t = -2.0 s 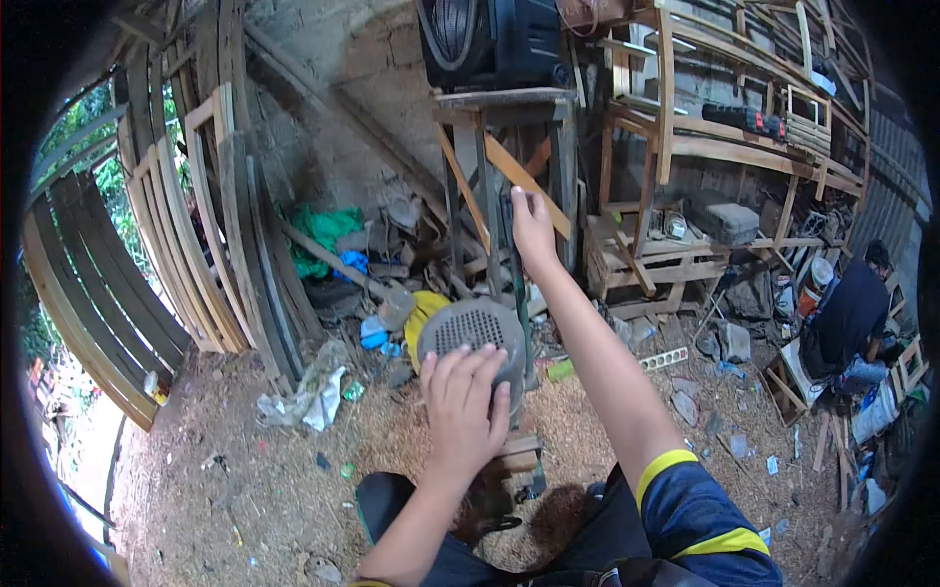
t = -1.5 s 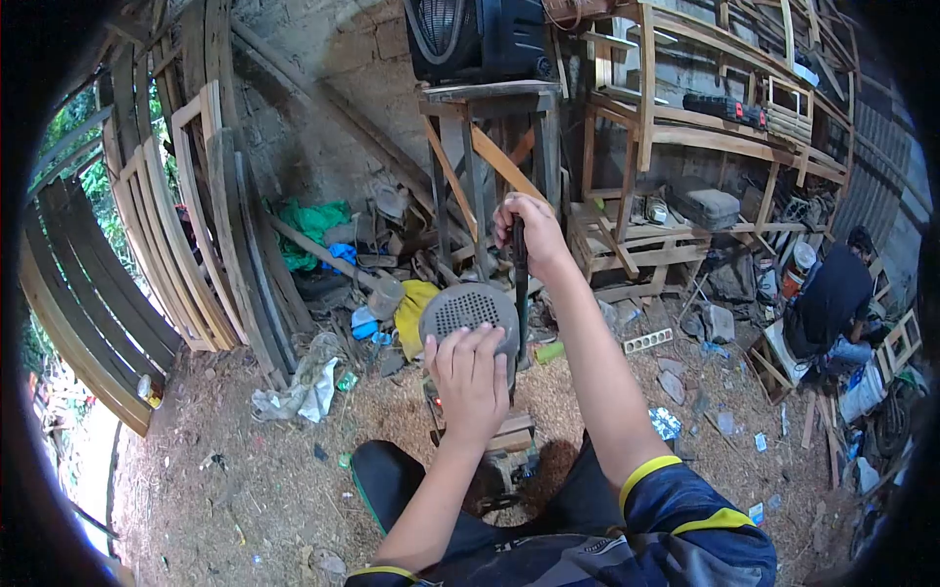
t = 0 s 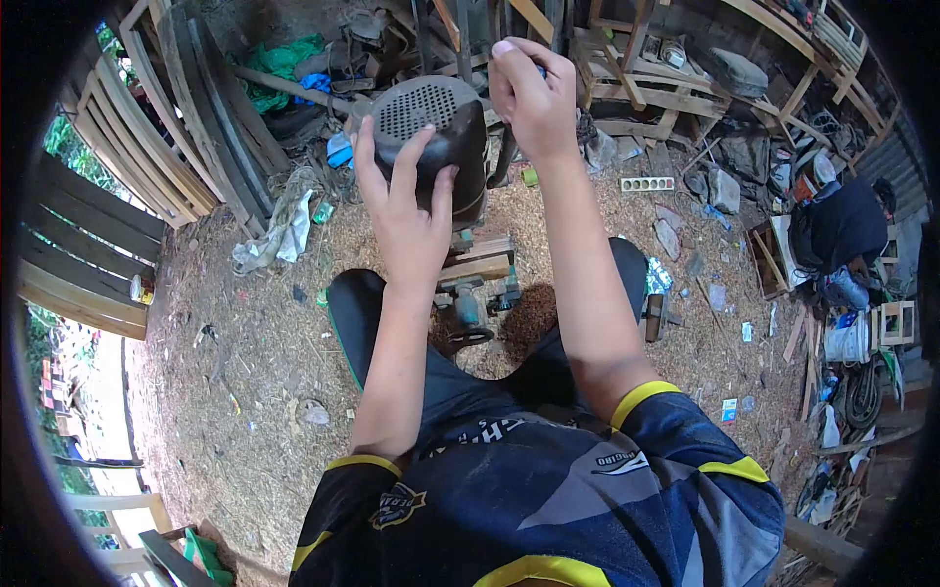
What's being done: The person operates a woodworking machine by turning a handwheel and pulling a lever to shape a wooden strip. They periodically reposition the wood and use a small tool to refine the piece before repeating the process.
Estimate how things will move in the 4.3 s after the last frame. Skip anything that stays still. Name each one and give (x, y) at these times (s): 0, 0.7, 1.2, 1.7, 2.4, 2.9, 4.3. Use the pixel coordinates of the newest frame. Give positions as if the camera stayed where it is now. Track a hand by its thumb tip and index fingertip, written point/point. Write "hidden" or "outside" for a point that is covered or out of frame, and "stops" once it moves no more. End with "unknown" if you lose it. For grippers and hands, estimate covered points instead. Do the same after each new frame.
green machine lever with black grip: (507, 147) (500, 165) (515, 191) (538, 193) (571, 193) (574, 228) (489, 95)
grey machine motor head: (429, 144) (435, 133) (436, 148) (427, 152) (424, 154) (408, 158) (432, 171)
left hand: (445, 167)/(429, 128) (443, 166)/(434, 128) (451, 177)/(435, 140) (434, 181)/(428, 140) (386, 236)/(377, 194) (356, 252)/(392, 190) (445, 302)/(455, 296)
right hand: (496, 47)/(500, 84) (514, 93)/(512, 112) (544, 229)/(547, 235) (530, 197)/(530, 213) (500, 215)/(523, 215) (511, 235)/(529, 240) (513, 106)/(503, 89)

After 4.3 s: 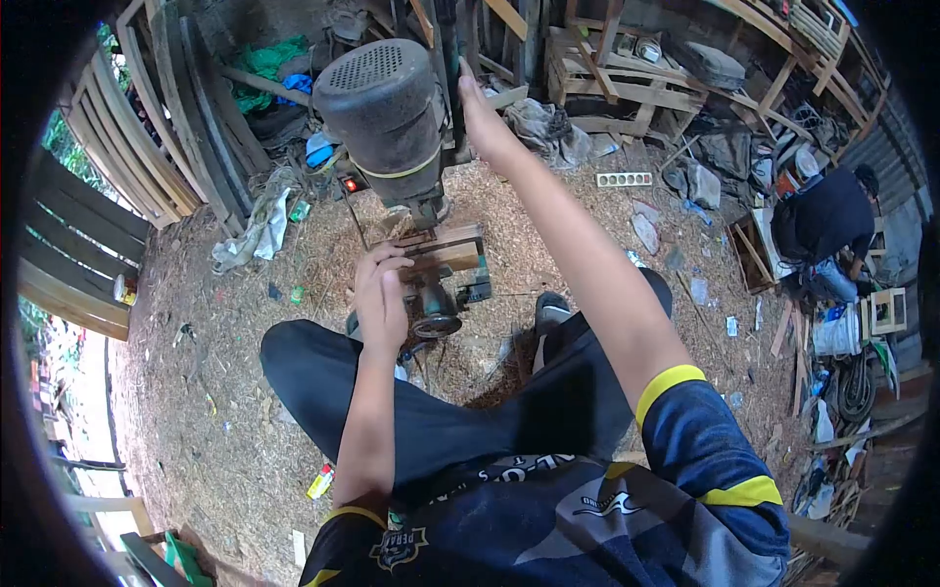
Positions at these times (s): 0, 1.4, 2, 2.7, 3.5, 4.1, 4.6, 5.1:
green machine lever with black grip: (454, 81) hidden (463, 123) (463, 123) (463, 123) hidden hidden hidden
black metal handwheel: (436, 326) (426, 322) (427, 323) (437, 321) (435, 321) (416, 325) (413, 326) (408, 327)
long thin wooden stick: hidden (494, 325) (494, 325) (517, 349) (528, 318) (464, 281) (436, 291) (411, 287)
left hand: (394, 269)/(408, 267) (411, 364)/(410, 349) (416, 372)/(411, 353) (430, 344)/(430, 334) (441, 339)/(441, 316) (413, 340)/(416, 315) (403, 347)/(403, 324) (401, 341)/(404, 323)
right hand: (466, 76)/(461, 67) (430, 334)/(444, 310) (434, 340)/(443, 309) (508, 363)/(520, 363) (522, 346)/(530, 332) (467, 313)/(472, 287) (453, 326)/(454, 297) (439, 318)/(432, 288)

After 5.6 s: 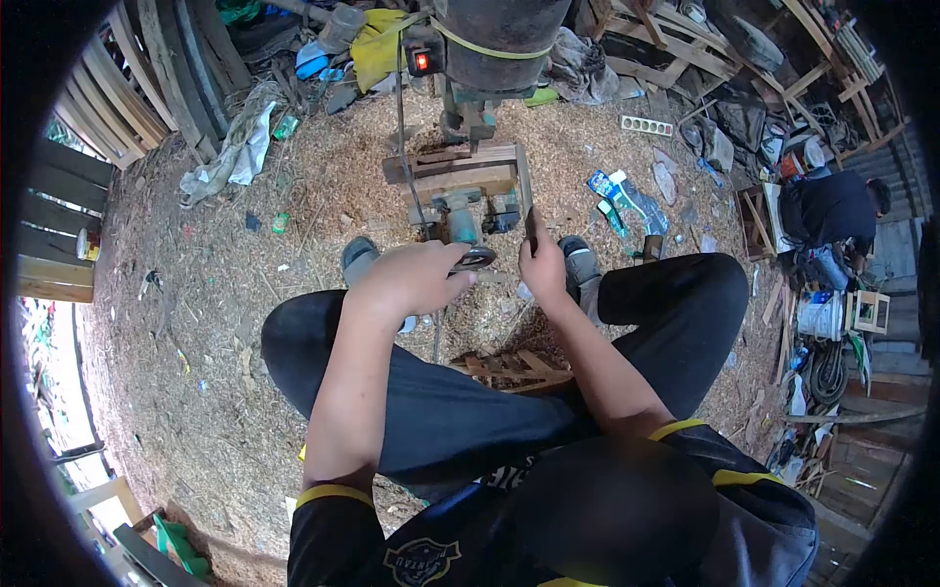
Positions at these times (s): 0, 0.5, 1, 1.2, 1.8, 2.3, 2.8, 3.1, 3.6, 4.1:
long thin wooden stick: (527, 198) (477, 213) (519, 202) (459, 209) (526, 199) (466, 188) (448, 194) (456, 202) (445, 208) (531, 195)
left hand: (466, 278)/(462, 253) (450, 284)/(438, 280) (455, 276)/(438, 275) (445, 278)/(428, 275) (469, 276)/(447, 271) (416, 274)/(398, 275) (408, 277)/(391, 278) (428, 273)/(407, 275) (444, 275)/(421, 275) (468, 269)/(445, 270)
right hand: (526, 242)/(536, 207) (495, 260)/(494, 220) (521, 248)/(528, 212) (488, 257)/(480, 221) (533, 244)/(537, 211) (488, 230)/(480, 200) (477, 239)/(466, 201) (479, 243)/(471, 207) (478, 251)/(470, 218) (534, 234)/(542, 204)

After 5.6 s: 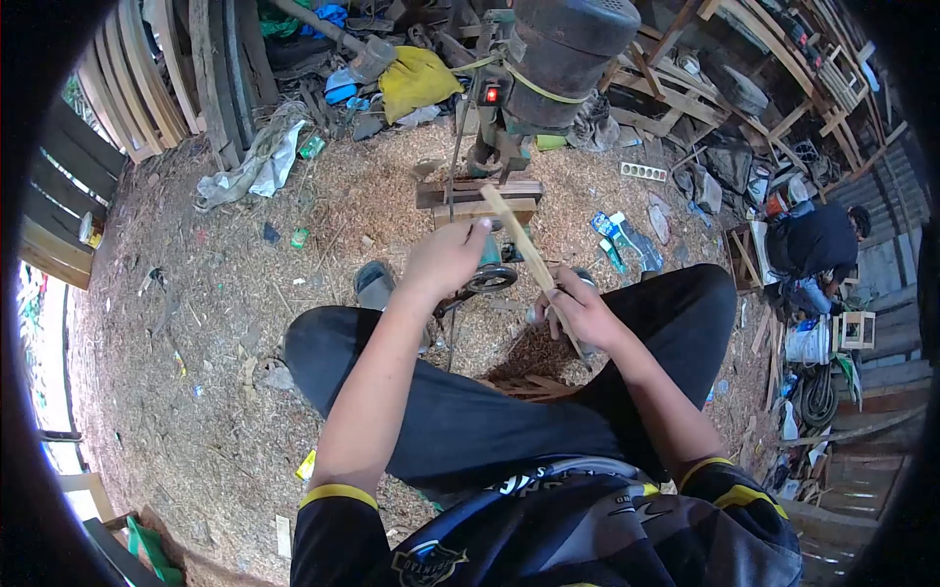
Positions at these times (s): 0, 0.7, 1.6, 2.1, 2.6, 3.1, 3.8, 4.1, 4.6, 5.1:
long thin wooden stick: (535, 264) (533, 241) (606, 200) (598, 201) (590, 205) (590, 208) (593, 226) (588, 209) (578, 216) (585, 191)
short flat wood splinter: hidden hidden hidden hidden hidden hidden (594, 182) (579, 196) (609, 209) (614, 224)
left hand: (484, 225)/(472, 239) (520, 189)/(510, 198) (578, 227)/(569, 236) (588, 253)/(573, 258) (575, 251)/(565, 249) (577, 251)/(566, 254) (580, 247)/(567, 253) (579, 210)/(580, 217) (578, 209)/(579, 210) (591, 194)/(594, 192)
right hand: (551, 291)/(539, 282) (548, 261)/(546, 247) (597, 247)/(591, 239) (595, 244)/(591, 233) (588, 244)/(590, 234) (582, 248)/(586, 236) (607, 242)/(609, 233) (605, 247)/(606, 238) (609, 257)/(614, 251) (607, 266)/(612, 266)

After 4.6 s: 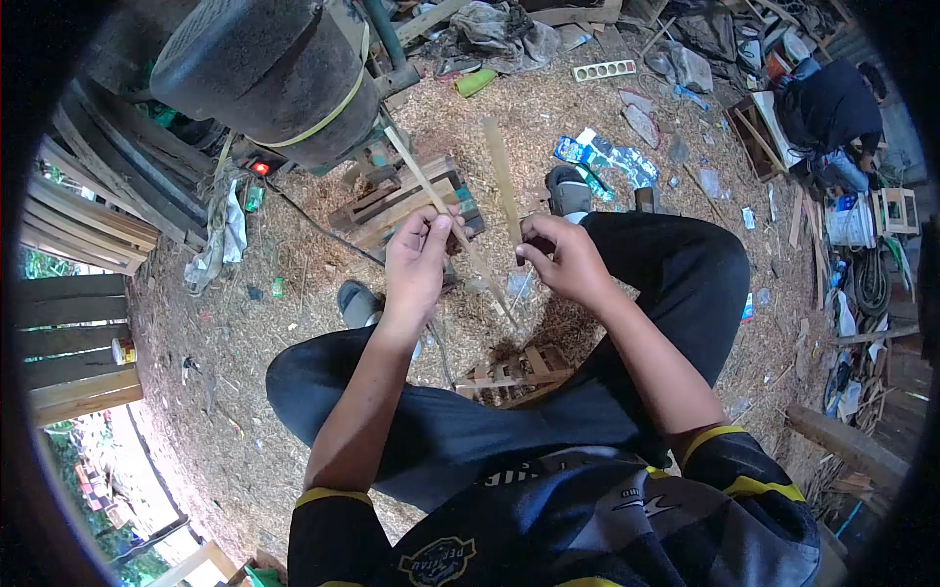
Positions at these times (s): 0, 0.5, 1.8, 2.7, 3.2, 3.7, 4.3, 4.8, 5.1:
long thin wooden stick: (451, 223) (402, 225) (491, 217) (456, 234) (453, 244) (458, 239) (455, 244) (445, 247) (440, 254)
short flat wood splinter: (504, 183) (545, 177) hidden hidden hidden hidden hidden hidden hidden
left hand: (444, 218)/(454, 211) (412, 226)/(421, 215) (474, 236)/(484, 220) (469, 247)/(464, 246) (469, 250)/(463, 258) (479, 255)/(471, 262) (469, 253)/(466, 258) (463, 255)/(462, 259) (455, 260)/(454, 266)
right hand: (521, 250)/(528, 239) (550, 235)/(559, 232) (523, 255)/(518, 246) (497, 280)/(503, 280) (500, 277)/(508, 269) (495, 272)/(505, 267) (498, 251)/(504, 245) (495, 268)/(501, 266) (516, 246)/(516, 249)

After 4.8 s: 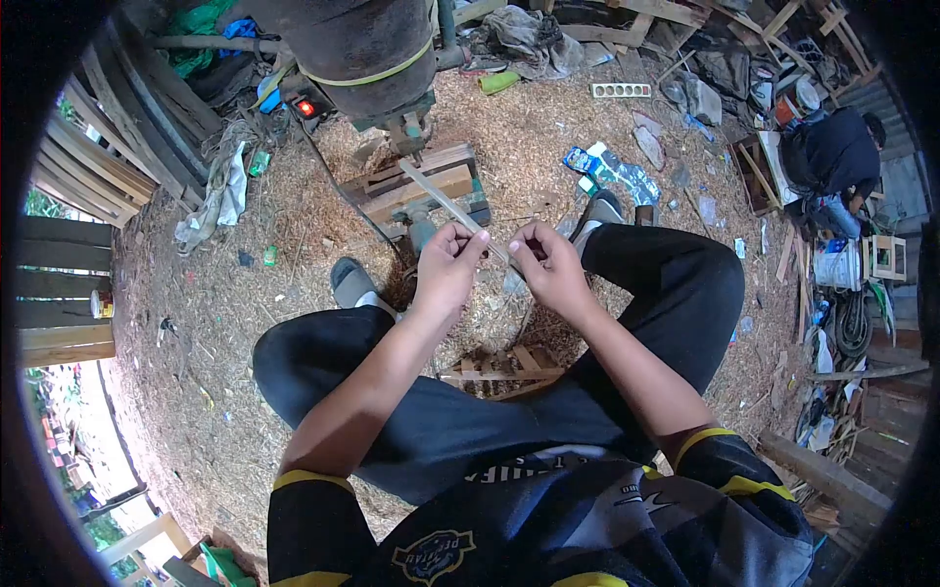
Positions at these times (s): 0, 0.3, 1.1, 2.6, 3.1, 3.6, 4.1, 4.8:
black metal handwheel: hidden hidden hidden (398, 281) (411, 269) (415, 263) (433, 264) (426, 263)
long thin wooden stick: (467, 223) (463, 228) (449, 235) (447, 221) (393, 184) (384, 170) (375, 168) (366, 174)
left hand: (484, 233)/(481, 237) (477, 236)/(475, 241) (457, 235)/(458, 242) (411, 277)/(369, 228) (439, 316)/(428, 290) (409, 302)/(411, 294) (430, 297)/(455, 270) (429, 292)/(439, 283)
right hand: (514, 249)/(518, 249) (538, 229)/(537, 234) (542, 226)/(542, 228) (448, 218)/(440, 217) (403, 193)/(397, 181) (391, 182)/(384, 169) (380, 177)/(374, 166) (372, 183)/(361, 170)

